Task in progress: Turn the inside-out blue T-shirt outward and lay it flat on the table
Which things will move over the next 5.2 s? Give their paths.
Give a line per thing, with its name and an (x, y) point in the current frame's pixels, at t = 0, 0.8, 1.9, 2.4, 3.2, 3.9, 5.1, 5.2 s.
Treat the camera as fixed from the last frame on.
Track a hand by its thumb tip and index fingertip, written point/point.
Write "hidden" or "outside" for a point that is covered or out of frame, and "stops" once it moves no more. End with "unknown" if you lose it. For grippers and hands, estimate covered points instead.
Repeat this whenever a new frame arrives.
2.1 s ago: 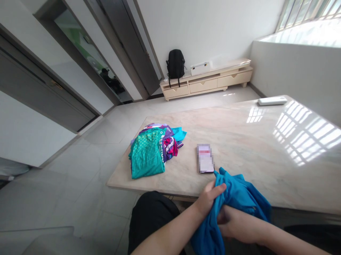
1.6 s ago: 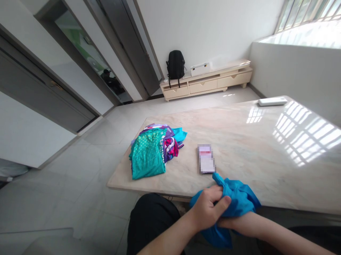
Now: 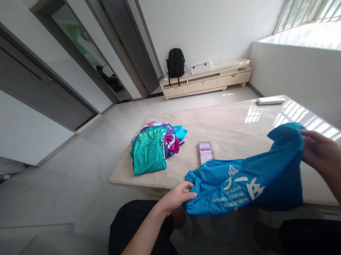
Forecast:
blue T-shirt with white logo: (248, 181) (248, 192) (245, 189) (243, 200) outside outside outside outside
left hand: (197, 196)/(195, 191) (206, 182)/(210, 180) (210, 179)/(204, 180) (209, 186)/(208, 187) (170, 235)/(171, 226) (180, 240)/(182, 228) outside/(233, 244) outside/(234, 245)

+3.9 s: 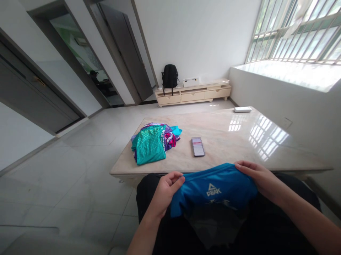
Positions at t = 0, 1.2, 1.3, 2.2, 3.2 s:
blue T-shirt with white logo: (213, 193) (217, 199) (216, 201) (219, 198) (219, 199)
left hand: (186, 177)/(185, 178) (218, 189)/(215, 176) (217, 190)/(216, 176) (202, 179)/(206, 169) (208, 187)/(211, 177)
right hand: (234, 165)/(233, 169) (219, 189)/(213, 187) (221, 188)/(214, 185) (226, 192)/(225, 196) (232, 199)/(220, 192)

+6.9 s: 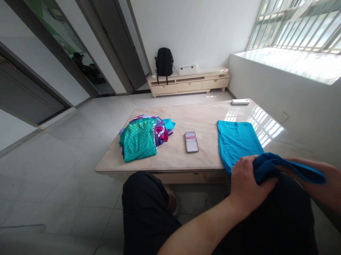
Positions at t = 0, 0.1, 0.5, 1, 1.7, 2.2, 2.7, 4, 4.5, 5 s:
blue T-shirt with white logo: (250, 152) (250, 150) (255, 152) (258, 152) (247, 134) (233, 140) (233, 141) (235, 138) (236, 138) (239, 139)
left hand: (278, 182)/(257, 157) (271, 172)/(260, 156) (251, 179)/(250, 173) (227, 168)/(229, 171) (214, 123)/(211, 123) (229, 157)/(227, 151) (227, 157)/(225, 152) (225, 156)/(224, 150) stops

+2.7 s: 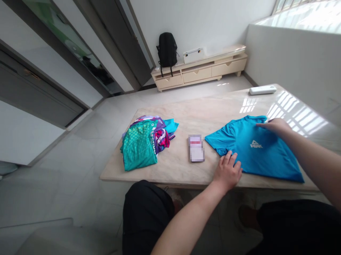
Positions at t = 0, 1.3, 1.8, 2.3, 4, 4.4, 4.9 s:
blue T-shirt with white logo: (251, 147) (254, 142) (255, 143) (259, 144) outside (291, 62) (236, 132)
left hand: (242, 170)/(240, 163) (240, 168)/(239, 160) (239, 168)/(240, 161) (239, 169)/(239, 162) (235, 164)/(230, 166) (230, 36)/(222, 56) (224, 151)/(222, 151)
right hand: (255, 124)/(265, 125) (270, 121)/(273, 122) (271, 117)/(272, 118) (276, 124)/(282, 119) unknown

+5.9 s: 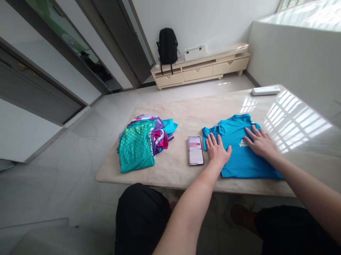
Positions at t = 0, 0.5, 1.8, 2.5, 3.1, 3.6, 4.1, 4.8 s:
blue T-shirt with white logo: (241, 147) (242, 145) (246, 127) (253, 128) stops
green patterned shirt: (136, 146) (136, 146) (136, 146) (136, 146) (136, 144) (137, 152) (212, 244) (211, 230)
left hand: (231, 146)/(219, 135) (233, 141)/(219, 129) (136, 159)/(133, 154) (136, 165)/(134, 158) (130, 163)/(131, 161) (131, 168)/(131, 165) outside (188, 204)/(190, 208)
right hand: (243, 137)/(245, 128) (247, 134)/(253, 125) (246, 130)/(251, 121) (237, 161)/(240, 152) (235, 160)/(234, 152) (208, 182)/(203, 180) (202, 216)/(198, 219) (203, 195)/(196, 203)

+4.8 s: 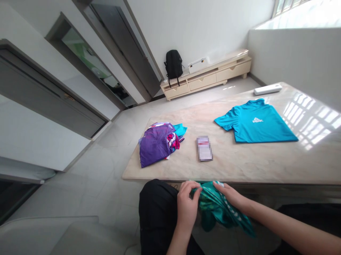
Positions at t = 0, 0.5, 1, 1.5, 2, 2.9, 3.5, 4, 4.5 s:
green patterned shirt: (221, 208) (218, 211) (214, 209) (215, 204) (217, 192) (216, 200) (217, 191) (230, 196) (231, 198)
left hand: (200, 188)/(201, 190) (194, 207)/(194, 209) (199, 207)/(199, 210) (205, 196)/(204, 199) (204, 204)/(206, 191) (194, 208)/(188, 213) (188, 187)/(186, 200) (231, 194)/(225, 179) (217, 195)/(221, 196)
right hand: (213, 182)/(208, 192) (222, 200)/(224, 201) unknown

